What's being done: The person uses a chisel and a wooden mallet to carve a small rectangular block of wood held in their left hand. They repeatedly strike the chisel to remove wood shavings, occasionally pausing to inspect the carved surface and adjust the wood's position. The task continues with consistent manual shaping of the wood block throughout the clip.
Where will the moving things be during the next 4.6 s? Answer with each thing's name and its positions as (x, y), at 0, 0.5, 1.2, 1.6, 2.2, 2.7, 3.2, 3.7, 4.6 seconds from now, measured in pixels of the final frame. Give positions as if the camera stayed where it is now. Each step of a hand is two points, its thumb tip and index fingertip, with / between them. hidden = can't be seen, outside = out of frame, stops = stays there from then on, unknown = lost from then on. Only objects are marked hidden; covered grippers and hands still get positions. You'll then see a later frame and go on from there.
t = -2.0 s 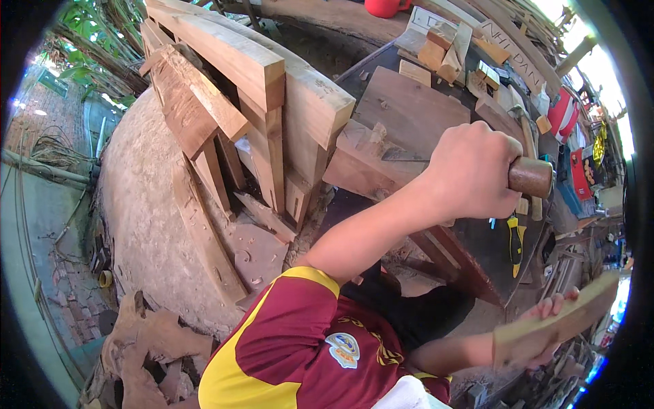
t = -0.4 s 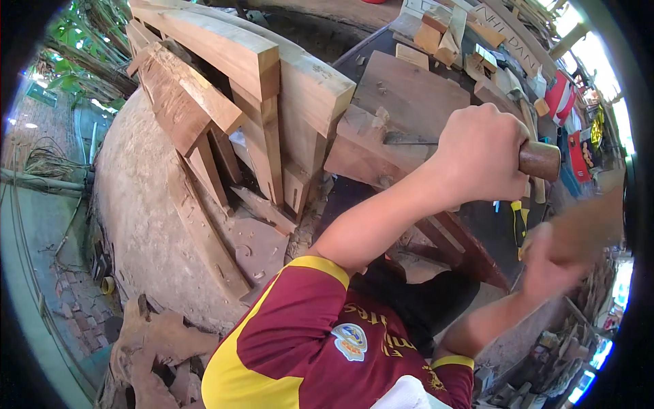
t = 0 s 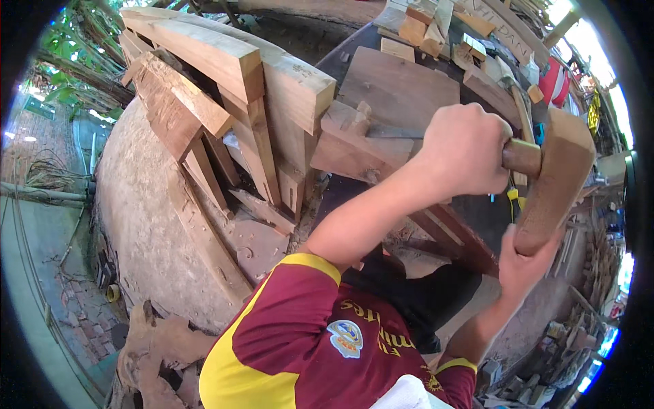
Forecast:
wooden-handled chisel: (519, 156) (515, 169) (480, 188) (485, 177) (329, 48) (316, 104) (307, 106) (461, 294) (469, 210)
long wooden mallet block: (555, 179) (571, 215) (511, 211) (483, 274) (414, 239) (403, 239) (401, 238) (435, 252) (508, 282)
left hand: (495, 164)/(492, 151) (490, 171)/(488, 158) (457, 185)/(458, 176) (471, 177)/(470, 167) (378, 68)/(334, 69) (342, 116)/(315, 111) (339, 111)/(316, 110) (457, 281)/(465, 266) (453, 211)/(456, 197)
right hand: (531, 229)/(567, 225) (528, 245)/(563, 242) (497, 253)/(535, 234) (441, 277)/(474, 273) (401, 273)/(418, 252) (396, 277)/(413, 251) (399, 276)/(414, 251) (396, 274)/(410, 249) (467, 283)/(507, 285)

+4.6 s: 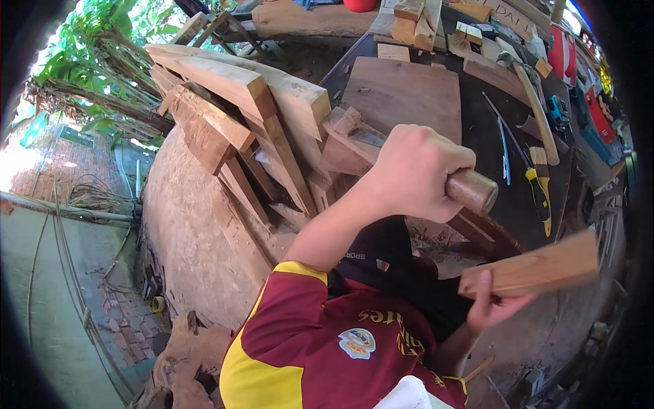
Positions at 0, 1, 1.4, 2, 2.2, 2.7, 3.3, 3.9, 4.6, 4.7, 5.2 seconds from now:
wooden-handled chisel: (466, 188) (489, 172) (486, 149) (484, 144) (477, 140) (469, 157) (461, 200) (416, 306) hidden hidden hidden
long wooden mallet block: (533, 270) (541, 274) (536, 266) (542, 266) (558, 276) (562, 280) (518, 191) (446, 123) (453, 127) stops
left hand: (450, 193)/(449, 177) (474, 174)/(474, 161) (468, 153)/(465, 143) (471, 147)/(470, 133) (467, 147)/(465, 132) (458, 161)/(458, 146) (450, 204)/(452, 190) (403, 304)/(409, 298) (424, 298)/(435, 293) stops
right hand: (490, 274)/(534, 274) (504, 274)/(554, 278) (496, 276)/(549, 271) (502, 277)/(556, 274) (521, 276)/(568, 279) (527, 278)/(572, 286) (492, 238)/(532, 200) (460, 152)/(453, 122) (308, 286)/(316, 276) (307, 282)/(316, 272) (316, 264)/(325, 260)

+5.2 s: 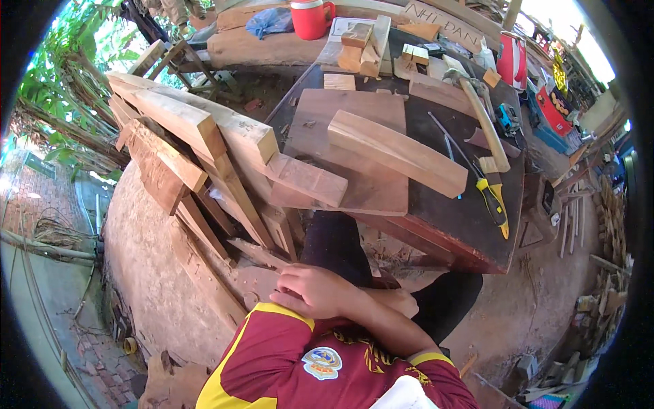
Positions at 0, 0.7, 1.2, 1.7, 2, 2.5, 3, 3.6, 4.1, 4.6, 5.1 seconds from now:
wooden-handled chisel: hidden hidden hidden hidden hidden hidden hidden hidden hidden (398, 279) (290, 270)
small reddish-brown wood block: (307, 179) (307, 179) (333, 169) (313, 179) (313, 179) (296, 190) (318, 170) (316, 162) stops
left hand: (395, 314)/(407, 308) (403, 320)/(416, 313) (402, 321)/(417, 315) (399, 323)/(417, 318) (397, 325)/(412, 320) (398, 324)/(415, 318) (400, 324)/(409, 319) (394, 321)/(419, 313) (389, 323)/(396, 313) (387, 283)/(390, 272) (290, 278)/(282, 270)
right hand: (278, 298)/(285, 293) (329, 209)/(330, 182) (335, 214)/(346, 180) (337, 210)/(317, 164) (341, 209)/(317, 175) (306, 203)/(316, 156) (334, 187)/(349, 158) (346, 191)/(358, 160) (418, 290)/(424, 280) (413, 283)/(420, 273) (407, 285)/(414, 274)

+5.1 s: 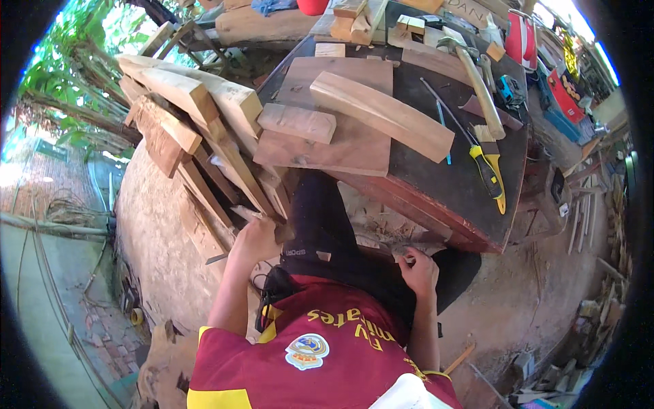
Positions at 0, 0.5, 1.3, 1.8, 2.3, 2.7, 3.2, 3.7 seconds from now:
wooden-handled chisel: (278, 234) (314, 223) (350, 254) (360, 237) (349, 230) (346, 231) (346, 229) (352, 235)
left hand: (277, 242)/(271, 234) (311, 240)/(305, 225) (341, 265)/(348, 246) (357, 246)/(360, 231) (352, 244)/(353, 228) (352, 241)/(351, 238) (355, 245)/(352, 236) (353, 249)/(356, 236)
right hand: (400, 257)/(408, 248) (401, 257)/(408, 249) (405, 257)/(411, 250) (365, 256)/(373, 244) (348, 253)/(355, 244) (353, 251)/(357, 249) (352, 254)/(358, 246) (354, 263)/(358, 258)

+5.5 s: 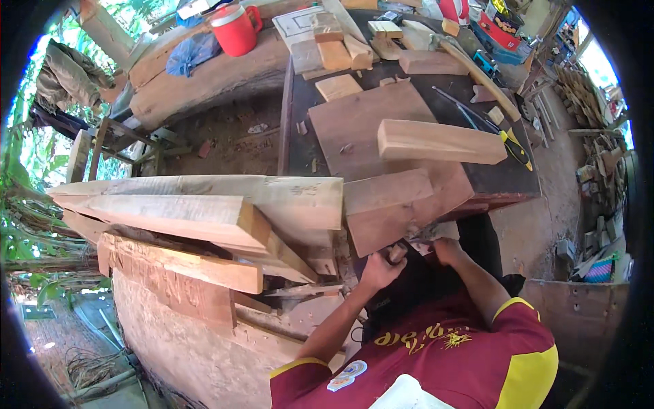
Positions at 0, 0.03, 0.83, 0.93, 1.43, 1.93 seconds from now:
wooden-handled chisel: (395, 254) (395, 254) (387, 244) (386, 245) (364, 254) (432, 271)
left hand: (404, 260)/(397, 254) (403, 261)/(396, 255) (396, 256)/(389, 264) (395, 256)/(387, 264) (375, 257)/(370, 268) (434, 276)/(423, 272)
right hand: (433, 257)/(430, 246) (434, 258)/(430, 250) (513, 169)/(514, 162) (505, 161)/(508, 150) (466, 159)/(480, 131) (466, 161)/(481, 139)

